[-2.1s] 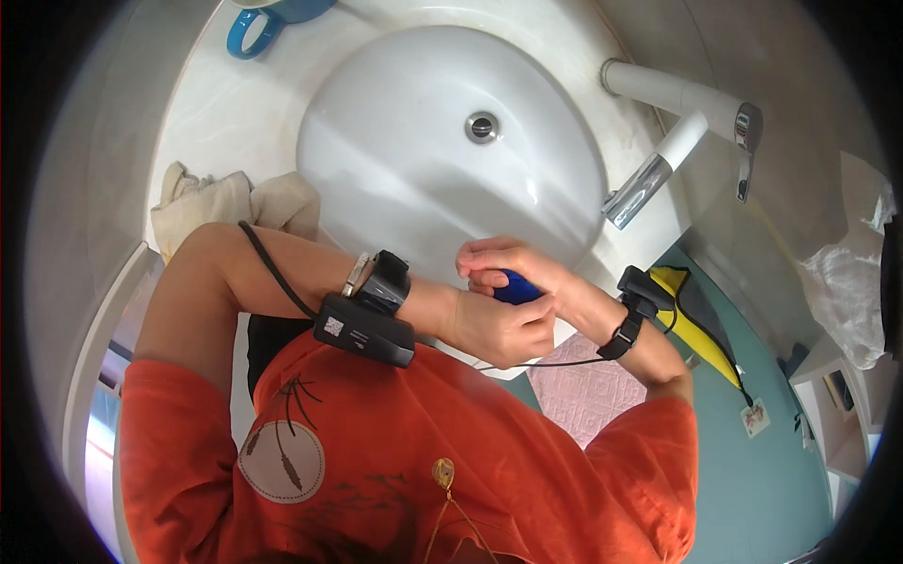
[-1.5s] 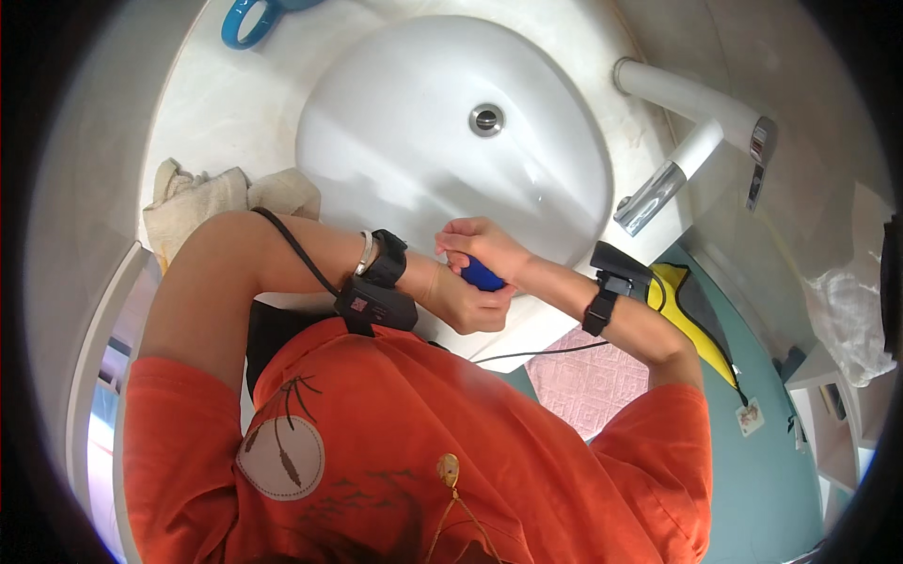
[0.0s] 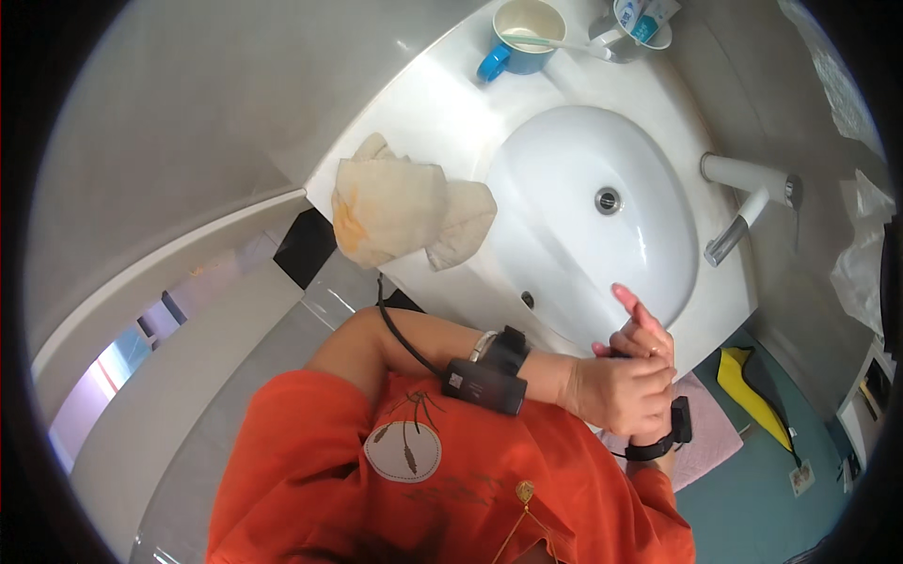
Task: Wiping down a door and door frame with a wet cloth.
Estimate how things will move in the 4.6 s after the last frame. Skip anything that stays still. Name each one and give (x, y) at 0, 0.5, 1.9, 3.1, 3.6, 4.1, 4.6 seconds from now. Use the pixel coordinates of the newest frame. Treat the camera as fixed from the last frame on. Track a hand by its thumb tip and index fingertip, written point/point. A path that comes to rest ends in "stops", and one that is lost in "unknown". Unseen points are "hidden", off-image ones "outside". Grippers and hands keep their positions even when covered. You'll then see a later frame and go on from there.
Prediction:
blue cloth: (618, 354) (641, 342) (587, 302) (576, 312) stops
left hand: (645, 414)/(655, 399) (637, 388)/(644, 374) (585, 336)/(592, 330) (574, 347)/(577, 341) stops
right hand: (646, 312)/(615, 290) (618, 303)/(588, 296) (573, 278)/(558, 274) (568, 284)/(555, 286) stops

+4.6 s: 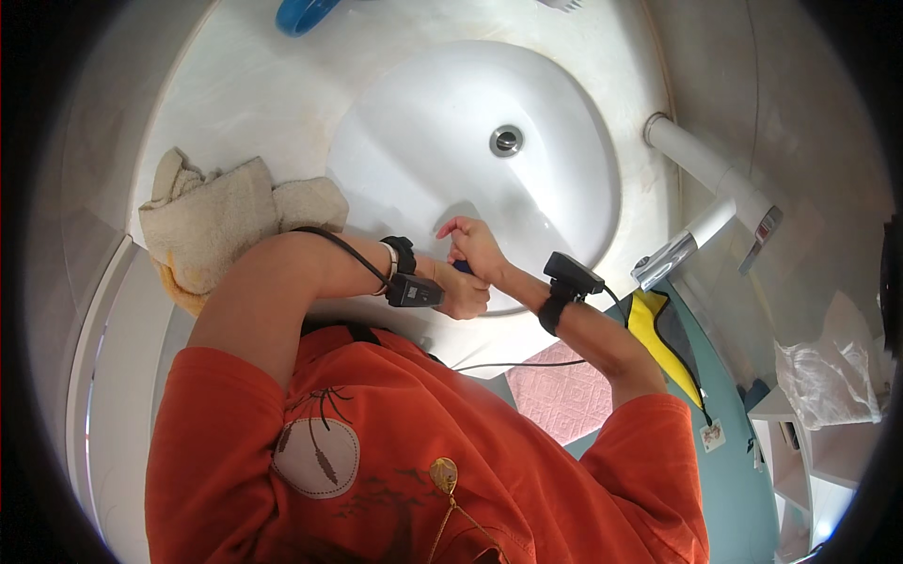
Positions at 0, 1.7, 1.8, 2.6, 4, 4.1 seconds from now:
blue cloth: (463, 266) (166, 408) (157, 407) hidden (76, 424) (80, 425)
left hand: (463, 303)/(465, 298) (141, 414)/(139, 392) (135, 413)/(132, 391) unknown

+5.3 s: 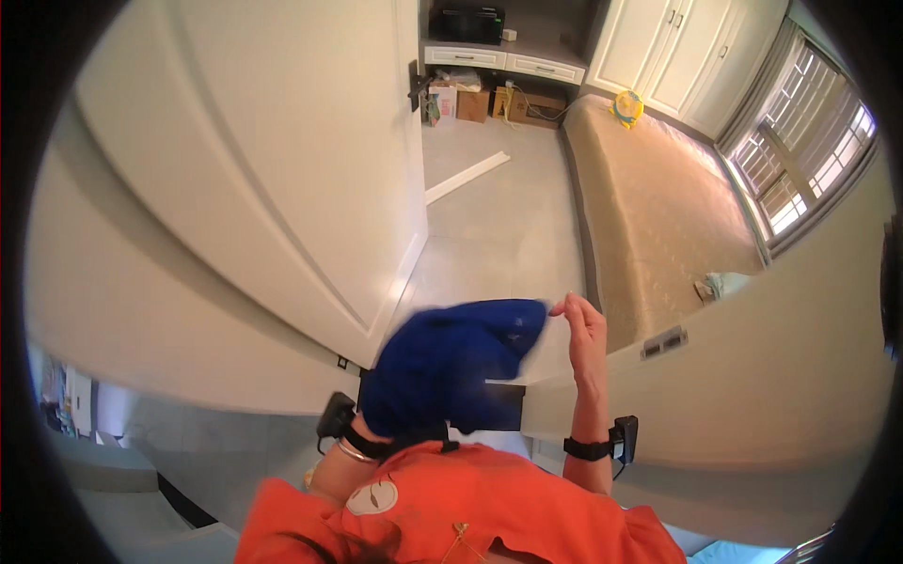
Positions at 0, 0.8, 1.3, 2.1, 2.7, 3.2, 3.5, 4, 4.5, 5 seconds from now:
blue cloth: (449, 364) (526, 131) (464, 145) (454, 186) (440, 211) (443, 212) (453, 220) (461, 227) stops
white foam door draft stopper: (467, 176) (467, 176) (467, 176) (467, 176) (443, 188) (443, 185) (444, 193) (438, 211) (435, 227) (426, 242)
white panelled door: (282, 155) (282, 155) (282, 155) (282, 155) (282, 155) (407, 221) stops
left hand: (451, 364)/(455, 351) (500, 126)/(512, 132) (463, 145)/(461, 149) (452, 190)/(426, 192) (439, 215)/(420, 212) (441, 217)/(421, 214) (453, 222)/(435, 221) (460, 229)/(444, 230) stops
right hand: (568, 298)/(556, 308) (513, 137)/(510, 133) (493, 120)/(486, 124) (471, 179)/(456, 175) (454, 191)/(443, 194) (451, 196)/(442, 201) (450, 203)/(439, 208) (445, 189)/(438, 185) (458, 163)/(458, 162) (452, 173)/(451, 174)

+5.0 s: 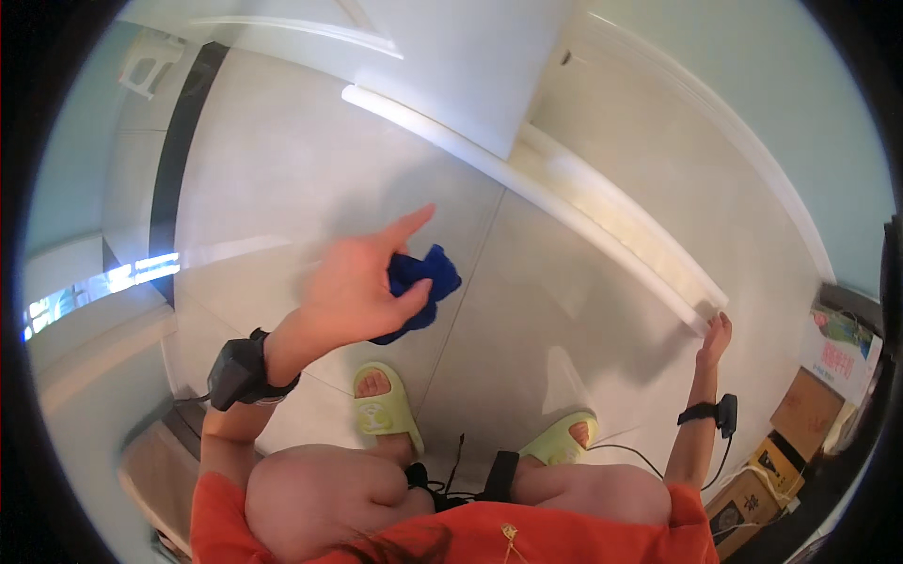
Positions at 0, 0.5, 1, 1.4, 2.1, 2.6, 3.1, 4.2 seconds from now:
blue cloth: (420, 289) (447, 293) (447, 300) (439, 301) (446, 303) (472, 311) (380, 114) outside
white foam door draft stopper: (550, 183) (448, 132) (403, 112) (393, 110) (380, 95) (363, 90) (339, 79) (339, 79)
white panelled door: (402, 49) (402, 49) (402, 49) (402, 49) (402, 49) (402, 49) outside hidden
left hand: (417, 283)/(428, 209) (448, 304)/(461, 236) (449, 315)/(464, 255) (443, 317)/(459, 262) (447, 321)/(464, 271) (482, 308)/(489, 267) (336, 128)/(404, 85) outside
right hand: (716, 318)/(717, 312) (633, 251)/(629, 235) (562, 189)/(552, 169) (557, 199)/(556, 194) (523, 166)/(522, 163) (519, 181)/(520, 177) (741, 8)/outside (753, 72)/(734, 52)

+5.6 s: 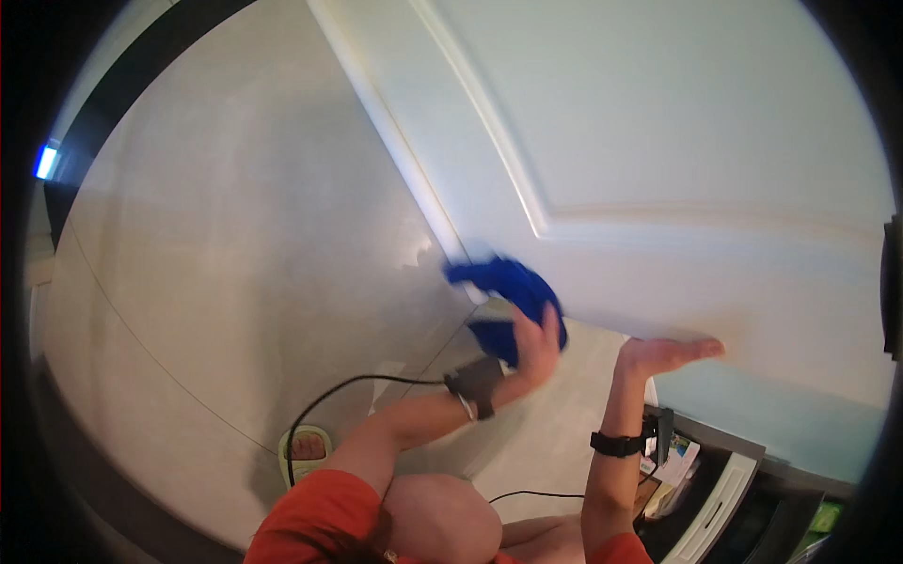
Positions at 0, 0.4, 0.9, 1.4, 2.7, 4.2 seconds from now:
blue cloth: (511, 299) (560, 246) (818, 283) (633, 346) (758, 333) (699, 363)
white panelled door: (635, 155) (655, 152) (566, 10) outside hidden hidden
left hand: (551, 299)/(517, 277) (592, 299)/(581, 268) (781, 325)/(809, 327) (618, 382)/(649, 323) (817, 403)/(864, 347) (808, 423)/(853, 390)
right hand: (722, 349)/(720, 318) (683, 317)/(678, 299) (627, 247)/(624, 232) (626, 367)/(649, 316) (764, 336)/(766, 314) (703, 367)/(712, 323)

